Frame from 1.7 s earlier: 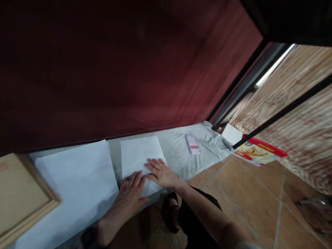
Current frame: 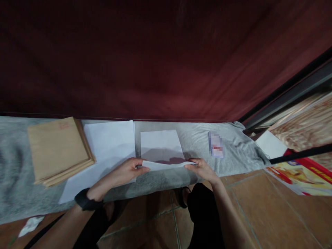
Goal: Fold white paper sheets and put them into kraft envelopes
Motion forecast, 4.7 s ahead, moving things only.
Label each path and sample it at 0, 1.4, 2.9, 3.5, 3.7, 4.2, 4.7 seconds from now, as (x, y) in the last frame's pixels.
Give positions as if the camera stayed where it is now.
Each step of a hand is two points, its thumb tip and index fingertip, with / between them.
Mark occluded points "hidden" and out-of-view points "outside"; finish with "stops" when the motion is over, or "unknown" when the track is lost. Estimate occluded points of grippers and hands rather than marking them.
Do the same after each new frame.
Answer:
left hand: (150, 171)/(149, 171) (148, 153)/(144, 159) (166, 157)/(167, 147) (164, 157)/(165, 146) (163, 157)/(163, 146) (157, 155)/(154, 143) (156, 155)/(154, 143)
right hand: (185, 166)/(186, 170) (179, 152)/(180, 155) (179, 143)/(181, 141) (163, 148)/(162, 141) (164, 149)/(165, 140) (173, 147)/(176, 138) (160, 149)/(159, 140)

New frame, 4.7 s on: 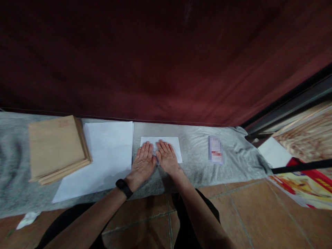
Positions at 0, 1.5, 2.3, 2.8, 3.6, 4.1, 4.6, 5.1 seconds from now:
left hand: (153, 158)/(152, 146) (156, 151)/(154, 141) (155, 152)/(153, 141) (159, 153)/(155, 142) (164, 155)/(163, 143) (158, 151)/(155, 140) (154, 151)/(152, 140) (150, 150)/(145, 140)
right hand: (158, 152)/(158, 143) (169, 147)/(171, 139) (165, 148)/(169, 139) (175, 148)/(179, 141) (178, 152)/(177, 154) (176, 145)/(175, 141) (162, 150)/(164, 141) (171, 150)/(175, 141)

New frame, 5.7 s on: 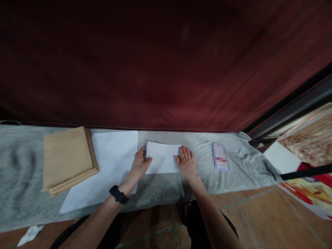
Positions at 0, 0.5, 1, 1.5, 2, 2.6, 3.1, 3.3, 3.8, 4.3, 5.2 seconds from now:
white paper sheet: (164, 158) (166, 156) (174, 144) (167, 155) (165, 160) (165, 159) (166, 160) (167, 160) (165, 160) stops
left hand: (150, 158)/(146, 147) (152, 156)/(148, 147) (157, 149)/(158, 148) (153, 159)/(153, 145) (152, 161)/(152, 146) (170, 160)/(167, 149) (163, 158)/(158, 147) (162, 158)/(158, 147) (160, 159)/(161, 149) (158, 159)/(153, 149) (162, 161)/(164, 151)
right hand: (177, 157)/(180, 148) (158, 172)/(158, 156) (189, 147)/(182, 142) (188, 153)/(187, 151) (166, 160)/(166, 151) (166, 162)/(164, 151) (175, 157)/(177, 148) (179, 157)/(181, 149) (164, 161)/(163, 152) (171, 158)/(174, 149) (164, 157)/(163, 149)

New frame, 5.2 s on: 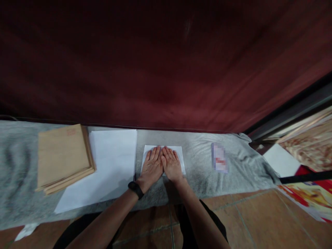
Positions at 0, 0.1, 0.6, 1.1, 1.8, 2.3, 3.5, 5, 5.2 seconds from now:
left hand: (161, 162)/(163, 151) (161, 161)/(163, 150) (161, 160)/(160, 150) (162, 163)/(159, 151) (159, 162)/(159, 152) (164, 160)/(164, 150) (159, 160)/(156, 149) (168, 162)/(167, 151) (167, 160)/(165, 149)
right hand: (163, 158)/(162, 150) (163, 158)/(163, 150) (167, 158)/(169, 149) (175, 158)/(177, 149) (163, 165)/(163, 155) (167, 161)/(167, 151) (185, 160)/(187, 154) (180, 162)/(179, 164) (181, 164)/(178, 166)

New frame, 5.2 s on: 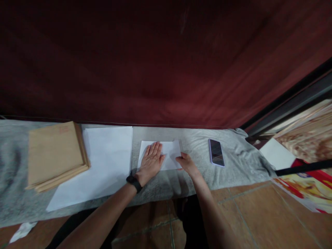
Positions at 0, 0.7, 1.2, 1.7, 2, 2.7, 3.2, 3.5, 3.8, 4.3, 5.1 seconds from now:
white paper sheet: (162, 155) (160, 154) (160, 154) (161, 155) (162, 155) (178, 133) (158, 162) (157, 163) (158, 163) (159, 162) (158, 159)
left hand: (163, 156)/(162, 145) (158, 154)/(160, 144) (155, 154)/(154, 143) (154, 155)/(149, 144) (155, 156)/(149, 144) (153, 151)/(147, 140) (155, 150)/(158, 144) (168, 165)/(172, 157) (164, 157)/(168, 149) (156, 151)/(155, 142) (151, 176)/(154, 177)
right hand: (178, 159)/(175, 162) (158, 152)/(158, 144) (160, 153)/(161, 145) (173, 154)/(177, 145) (181, 155)/(181, 150) (193, 145)/(191, 144) (167, 180)/(158, 174) (167, 184)/(157, 172) (167, 183)/(157, 172) (169, 184)/(159, 173) (176, 172)/(172, 173)

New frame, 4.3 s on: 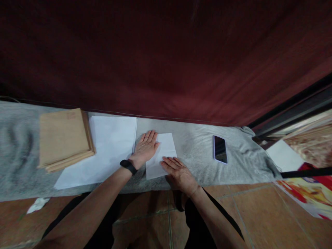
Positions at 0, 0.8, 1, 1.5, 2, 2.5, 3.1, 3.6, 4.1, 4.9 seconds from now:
white paper sheet: (161, 154) (160, 150) (161, 149) (161, 148) (160, 145) (160, 143) (160, 144) (162, 139) (173, 127) (161, 145)
left hand: (158, 143)/(158, 134) (153, 167)/(156, 167) (151, 161)/(152, 161) (150, 149)/(146, 155) (148, 145)/(147, 149) (150, 146)/(146, 151) (149, 143)/(147, 148) (151, 141)/(148, 143) (147, 136)/(145, 134) (146, 145)/(147, 131)
right hand: (169, 175)/(160, 165) (177, 164)/(173, 166) (177, 158)/(177, 164) (177, 152)/(175, 155) (175, 148)/(175, 150) (174, 145)/(175, 147) (174, 142)/(175, 145) (174, 143)/(175, 145) (183, 140)/(184, 144) (178, 147)/(177, 139)

